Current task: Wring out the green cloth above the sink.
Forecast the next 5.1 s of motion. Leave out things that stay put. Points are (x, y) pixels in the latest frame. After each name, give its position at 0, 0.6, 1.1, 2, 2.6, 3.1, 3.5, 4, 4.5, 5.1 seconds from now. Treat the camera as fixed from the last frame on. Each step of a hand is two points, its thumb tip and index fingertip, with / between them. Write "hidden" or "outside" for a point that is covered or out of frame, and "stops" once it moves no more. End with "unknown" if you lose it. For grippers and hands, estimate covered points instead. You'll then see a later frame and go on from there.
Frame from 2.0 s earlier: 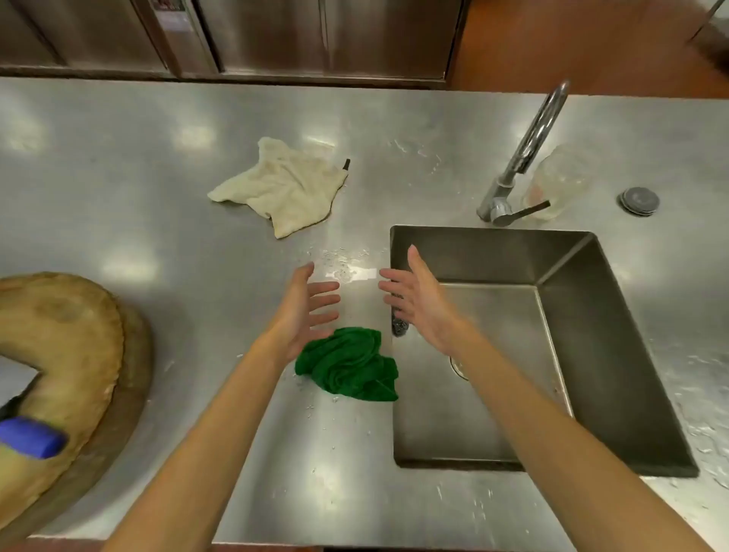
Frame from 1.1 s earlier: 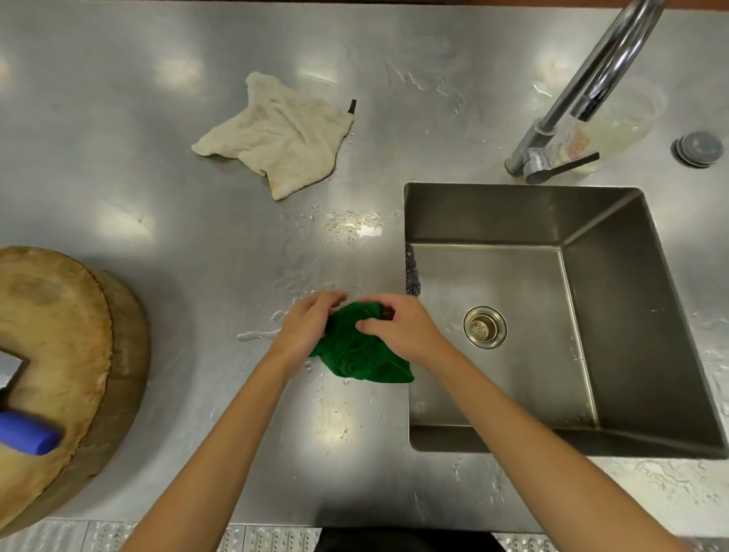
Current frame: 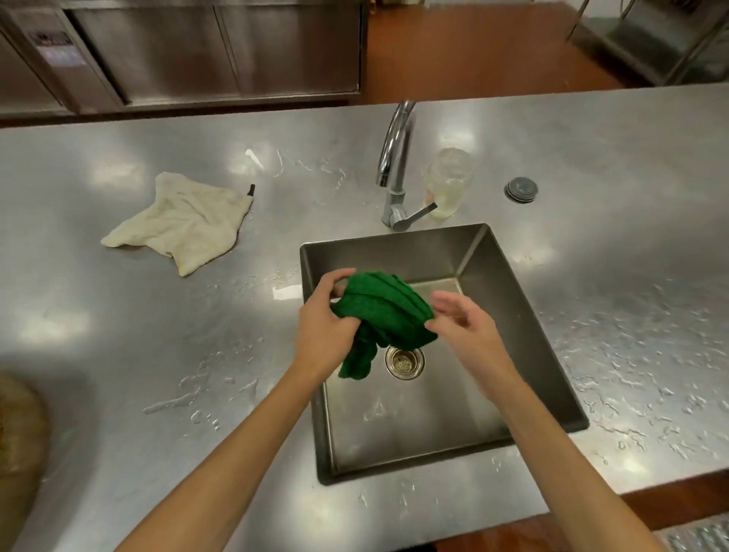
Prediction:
green cloth: (382, 313) (430, 293) (432, 286) (434, 293) (420, 282) (414, 275) (418, 265) (441, 255) (433, 273) (430, 267)
left hand: (360, 312)/(357, 274) (424, 341)/(403, 252) (456, 332)/(448, 287) (437, 317)/(436, 307) (419, 264)/(435, 273) (428, 252)/(417, 257) (406, 256)/(403, 243) (465, 257)/(451, 249) (444, 265)/(436, 257) (439, 256)/(437, 253)
right hand: (424, 323)/(426, 296) (412, 294)/(434, 260) (464, 261)/(438, 256) (439, 314)/(449, 275) (438, 293)/(454, 264) (417, 310)/(442, 264) (443, 289)/(457, 243) (429, 290)/(448, 281) (409, 312)/(416, 298) (421, 293)/(445, 286)

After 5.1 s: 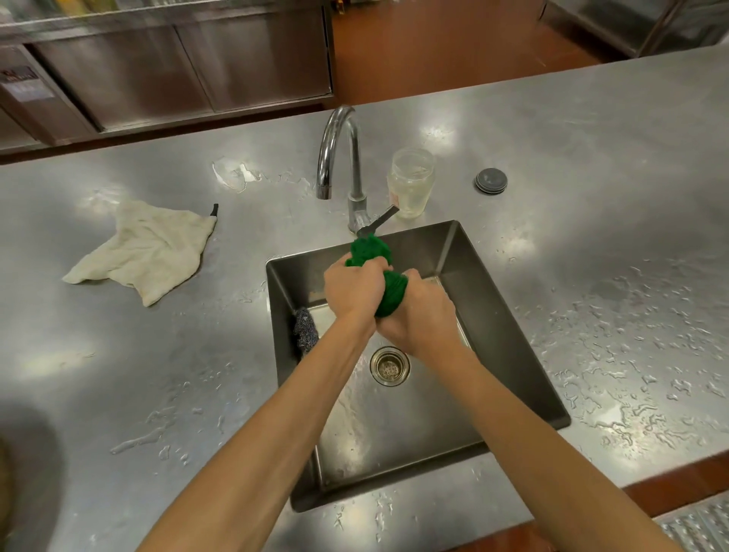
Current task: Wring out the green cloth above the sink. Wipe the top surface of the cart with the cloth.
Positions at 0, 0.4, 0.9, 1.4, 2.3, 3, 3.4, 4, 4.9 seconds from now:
green cloth: (380, 279) (398, 274) (380, 288) (367, 292) (597, 376) outside outside outside outside
left hand: (386, 266)/(383, 264) (401, 262)/(397, 264) (384, 279)/(393, 270) (343, 281)/(347, 254) (583, 374)/(580, 333) outside unknown
right hand: (374, 306)/(399, 296) (372, 324)/(376, 316) (353, 337)/(365, 329) (390, 290)/(383, 279) outside/(711, 262) outside outside unknown

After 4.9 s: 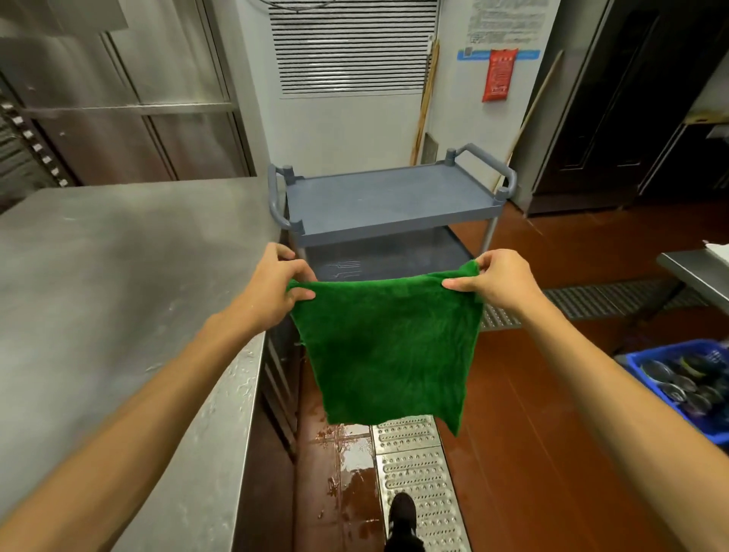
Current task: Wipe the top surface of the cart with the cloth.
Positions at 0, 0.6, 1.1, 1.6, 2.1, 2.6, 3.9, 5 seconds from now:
green cloth: (387, 347) (384, 240) (370, 217) (352, 164) (331, 136) (330, 148) (330, 188) (320, 207)
left hand: (309, 294)/(310, 281) (328, 200)/(327, 201) (340, 192)/(322, 184) (312, 148)/(310, 153) (298, 114)/(296, 116) (302, 150)/(302, 152) (317, 195)/(312, 187) (276, 199)/(287, 198)
right hand: (441, 284)/(475, 288) (436, 226)/(436, 215) (417, 180)/(416, 182) (377, 138)/(379, 139) (358, 102)/(363, 110) (351, 137)/(349, 138) (327, 192)/(327, 185) (310, 217)/(309, 209)

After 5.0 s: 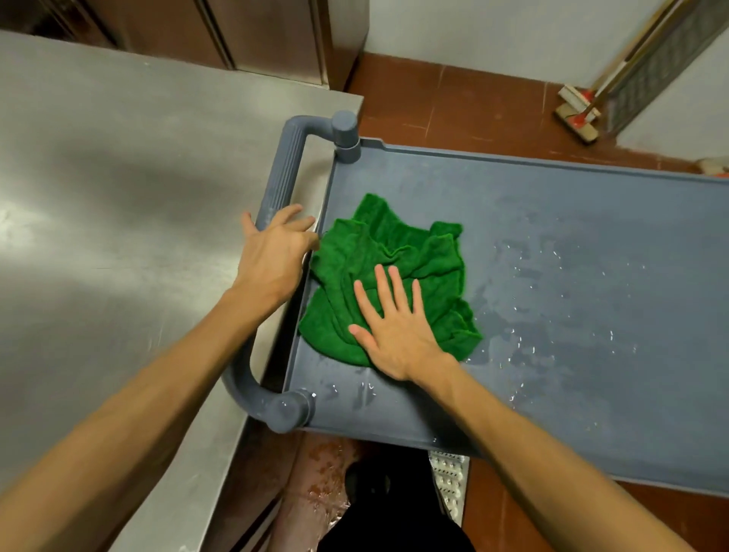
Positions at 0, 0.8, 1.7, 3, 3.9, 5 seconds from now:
green cloth: (387, 287) (391, 354) (502, 373) (446, 274) (439, 167) (524, 307)
left hand: (278, 258)/(311, 245) (282, 253)/(303, 251) (397, 339)/(397, 309) (402, 345)/(381, 286) (403, 306)/(393, 266) (410, 293)/(402, 261)
right hand: (353, 323)/(361, 280) (380, 387)/(384, 342) (477, 387)/(531, 345) (387, 264)/(439, 231) (395, 155)/(443, 130) (504, 338)/(527, 292)

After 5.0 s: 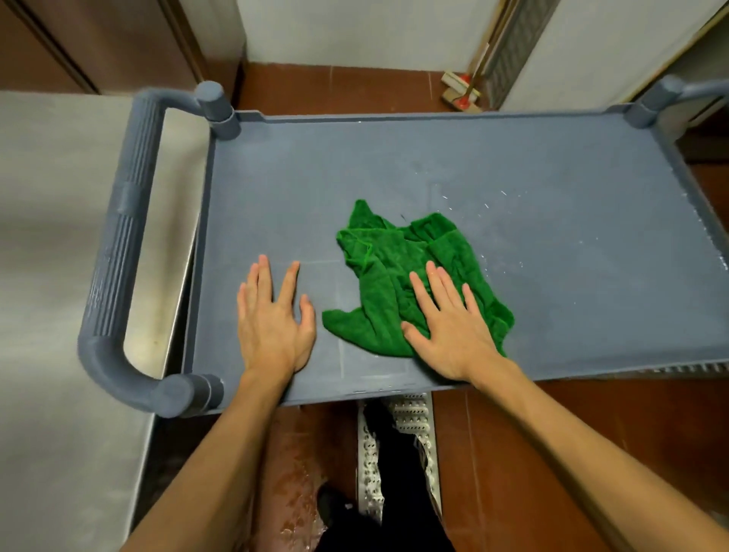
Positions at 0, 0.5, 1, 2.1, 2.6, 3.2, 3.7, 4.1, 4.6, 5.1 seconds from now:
green cloth: (416, 285) (444, 310) (454, 290) (471, 162) (424, 144) (460, 149) (550, 185) (562, 194) (558, 231) (516, 310)
left hand: (302, 297)/(289, 266) (341, 274)/(340, 245) (385, 195)/(381, 171) (385, 195)/(363, 163) (384, 199)/(362, 170) (383, 195)/(360, 162) (384, 195)/(359, 164) (440, 210)/(428, 182) (439, 217)/(432, 188) (439, 216)/(432, 187)
right hand: (404, 320)/(416, 269) (428, 350)/(465, 283) (428, 296)/(485, 259) (431, 140)/(497, 133) (353, 132)/(422, 114) (434, 137)/(469, 105) (544, 172)/(581, 147) (556, 178)/(593, 160) (525, 234)/(559, 206) (464, 338)/(497, 287)

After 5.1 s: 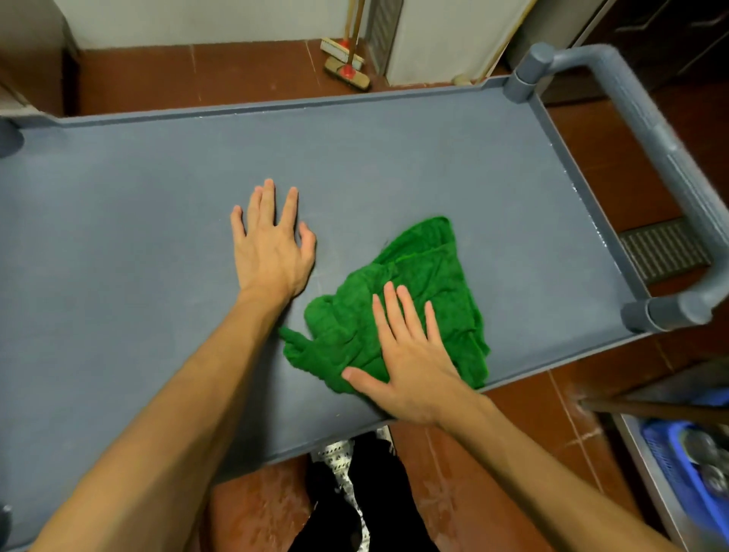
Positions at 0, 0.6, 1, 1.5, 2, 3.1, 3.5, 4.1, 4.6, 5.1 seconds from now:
green cloth: (399, 319) (347, 337) (441, 306) (509, 274) (502, 254) (330, 123) (241, 123) (253, 118) (388, 100) (488, 93)
left hand: (300, 224)/(286, 189) (301, 223)/(289, 191) (303, 219)/(289, 189) (298, 220)/(286, 193) (334, 184)/(322, 155) (337, 185)/(315, 163) unknown
right hand: (346, 369)/(378, 294) (296, 400)/(325, 315) (425, 326)/(443, 269) (488, 281)/(515, 249) (486, 250)/(521, 226) (267, 108)/(300, 77) (209, 158)/(179, 117) (237, 147)/(215, 92) (376, 106)/(374, 72) (475, 94)/(490, 69)

